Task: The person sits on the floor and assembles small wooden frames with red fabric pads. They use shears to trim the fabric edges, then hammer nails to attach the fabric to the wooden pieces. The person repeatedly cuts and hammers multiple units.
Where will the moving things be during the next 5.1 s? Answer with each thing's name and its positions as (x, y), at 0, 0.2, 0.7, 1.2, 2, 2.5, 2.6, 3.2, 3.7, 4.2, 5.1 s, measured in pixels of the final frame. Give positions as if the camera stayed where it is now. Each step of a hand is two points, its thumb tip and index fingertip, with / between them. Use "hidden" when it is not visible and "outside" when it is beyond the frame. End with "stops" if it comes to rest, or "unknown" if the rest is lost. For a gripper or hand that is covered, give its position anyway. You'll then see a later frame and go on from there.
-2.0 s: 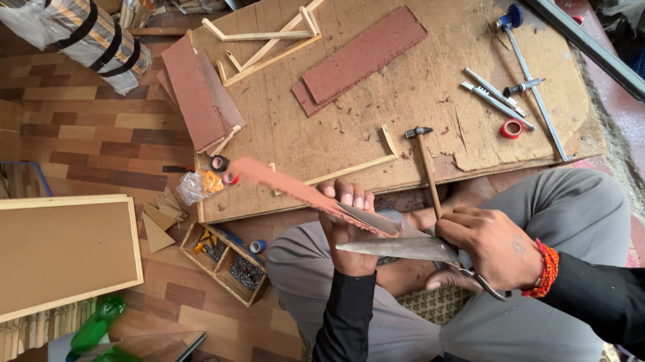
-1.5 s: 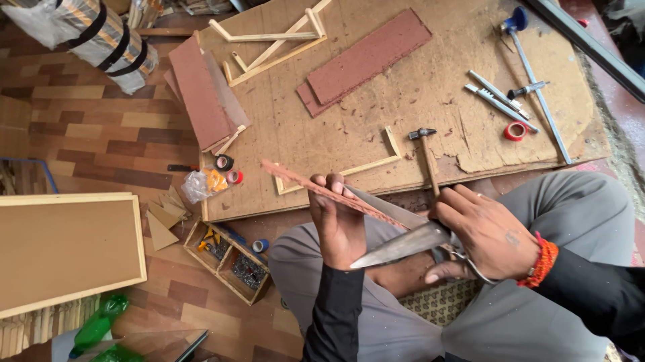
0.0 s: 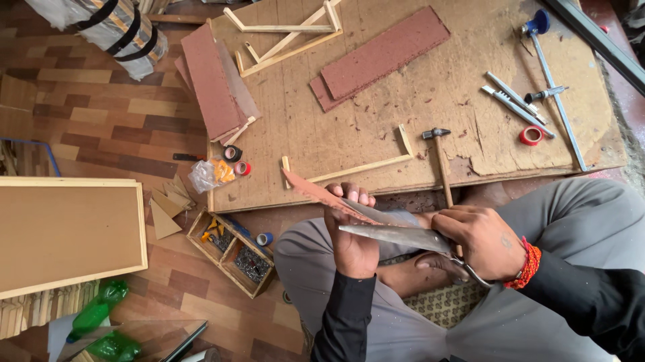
large metal shears: (428, 239) (414, 239) (409, 239) (403, 226) (414, 209) (484, 119) (483, 111) (489, 114) stops
red rectangular pad: (338, 204) (341, 208) (351, 211) (367, 207) (397, 218) (319, 197) (316, 195) (343, 144) (345, 147) (343, 140) (341, 140)
left hand: (337, 216)/(340, 195) (351, 220)/(346, 194) (359, 210)/(358, 198) (386, 216)/(386, 210) (388, 216)/(388, 194) (295, 171)/(314, 149) (288, 169)/(305, 146) (281, 168)/(280, 162) (301, 187)/(291, 173) (299, 177)/(290, 170) (246, 252)/(243, 247)
right hand: (417, 270)/(439, 236) (416, 275)/(431, 225) (398, 274)/(427, 232) (390, 268)/(425, 224) (403, 257)/(430, 219) (490, 147)/(504, 109) (488, 141)/(497, 110) (410, 146)/(413, 117) (411, 153)/(409, 147) (407, 145)/(407, 139) (412, 141)/(407, 132)

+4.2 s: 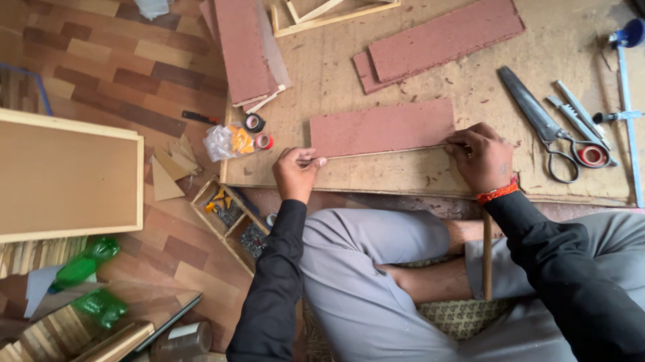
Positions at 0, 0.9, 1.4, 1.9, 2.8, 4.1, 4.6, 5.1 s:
wooden-handled hammer: (488, 226) (488, 226) (549, 205) (570, 208) (534, 181) (542, 179) (511, 193) (371, 196)
left hand: (322, 160)/(313, 150) (251, 229)/(248, 222) unknown
right hand: (448, 145)/(450, 139) (454, 142)/(450, 131) (474, 260)/(489, 214) (498, 255)/(513, 212) (519, 250)/(519, 215) (527, 254)/(528, 221) (506, 253)/(503, 217) (416, 234)/(406, 203)

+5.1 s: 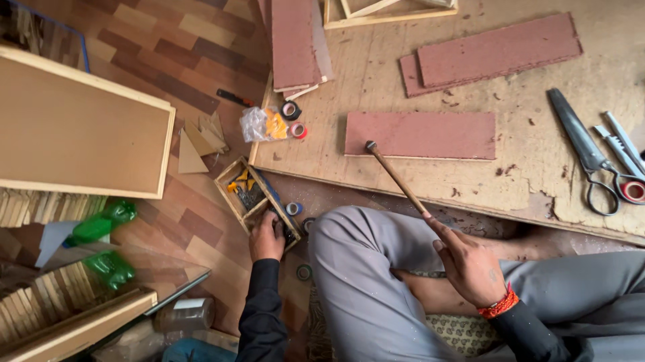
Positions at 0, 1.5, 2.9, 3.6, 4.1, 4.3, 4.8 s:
wooden-handled hammer: (413, 199) (434, 188) (477, 201) (466, 207) (468, 210) (461, 208) (464, 202)
left hand: (279, 225)/(276, 219) (354, 156)/(353, 145) (279, 228)/(276, 220) (302, 182)/(300, 175) (403, 158)/(400, 154) (401, 158)/(398, 155) (385, 156)/(391, 141)
right hand: (438, 246)/(432, 213) (447, 234)/(444, 206) (489, 248)/(496, 219) (485, 254)/(483, 222) (490, 259)/(487, 225) stops

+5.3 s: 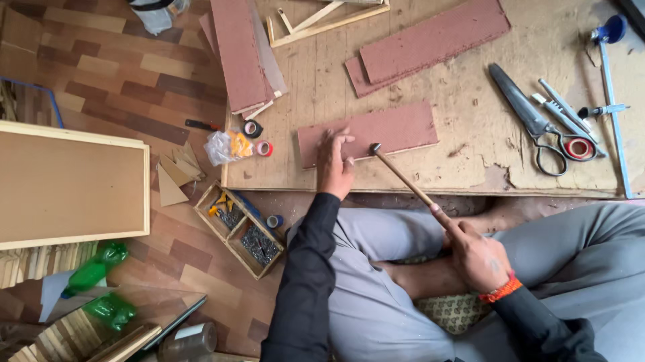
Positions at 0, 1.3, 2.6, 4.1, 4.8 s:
wooden-handled hammer: (421, 195) (467, 206) (459, 176) (459, 179) (461, 184)
left hand: (346, 158)/(347, 141) (257, 245)/(255, 245) (401, 139)/(393, 131) (394, 137)/(394, 129) (402, 130)/(398, 123)
right hand: (455, 241)/(440, 208) (480, 255)/(478, 222) (491, 226)/(481, 190) (490, 230)/(482, 196) (488, 236)/(478, 197)

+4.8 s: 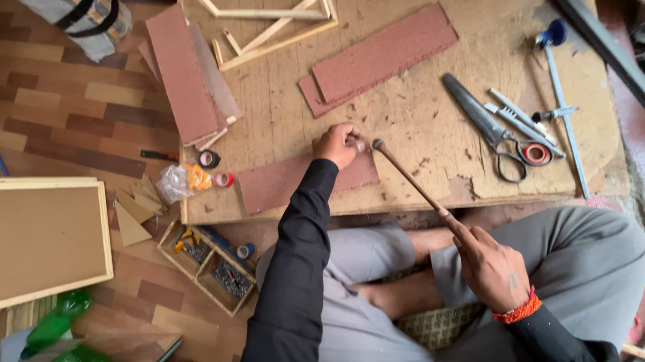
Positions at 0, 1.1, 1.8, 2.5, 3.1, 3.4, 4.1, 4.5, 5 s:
wooden-handled hammer: (427, 196) (455, 228) (443, 222) (438, 218) (436, 217) (428, 225) (472, 214) (466, 209) (466, 209)
U-shaped wooden frame: (311, 195) (311, 195) (311, 195) (311, 195) (311, 195) (323, 174) (360, 108) (327, 135) (296, 161)
left hand: (365, 143)/(361, 136) (234, 281)/(233, 271) (247, 279)/(246, 268) (369, 174)/(367, 170) (368, 172)/(366, 169) (355, 172)/(360, 154) (340, 144)/(360, 118) (238, 200)/(231, 197) (235, 273)/(229, 264)
right hand: (458, 247)/(444, 209) (476, 277)/(472, 244) (468, 274)/(464, 239) (469, 272)/(461, 238) (472, 275)/(463, 241) (464, 276)/(454, 247) (481, 261)/(485, 226) (417, 219)/(420, 189) (368, 187)/(365, 176)

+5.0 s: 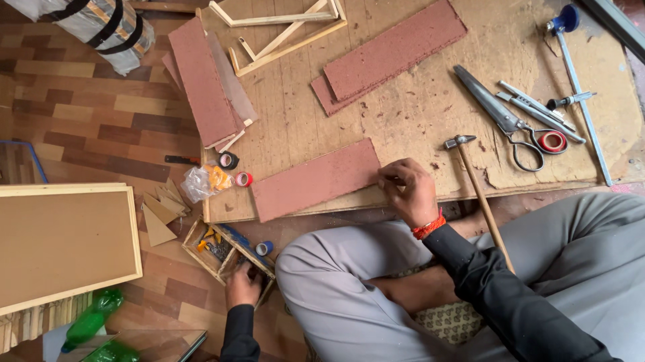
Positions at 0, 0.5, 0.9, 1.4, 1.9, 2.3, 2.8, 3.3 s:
wooden-handled hammer: (484, 204) (484, 204) (484, 204) (452, 199) (430, 207) (428, 209) (428, 206) (445, 212)
left hand: (255, 271)/(249, 263) (253, 271)/(250, 271) (319, 195)/(315, 192) (370, 177)/(364, 176) (373, 176)/(364, 173) (368, 175)/(364, 163) (362, 174)/(360, 156) (255, 223)/(250, 215)
right hand: (382, 182)/(379, 172) (382, 185)/(378, 176) (454, 233)/(452, 202) (476, 250)/(472, 212) (468, 251)/(450, 218) (472, 254)/(450, 218) (471, 253)/(452, 221) (465, 252)/(459, 219)

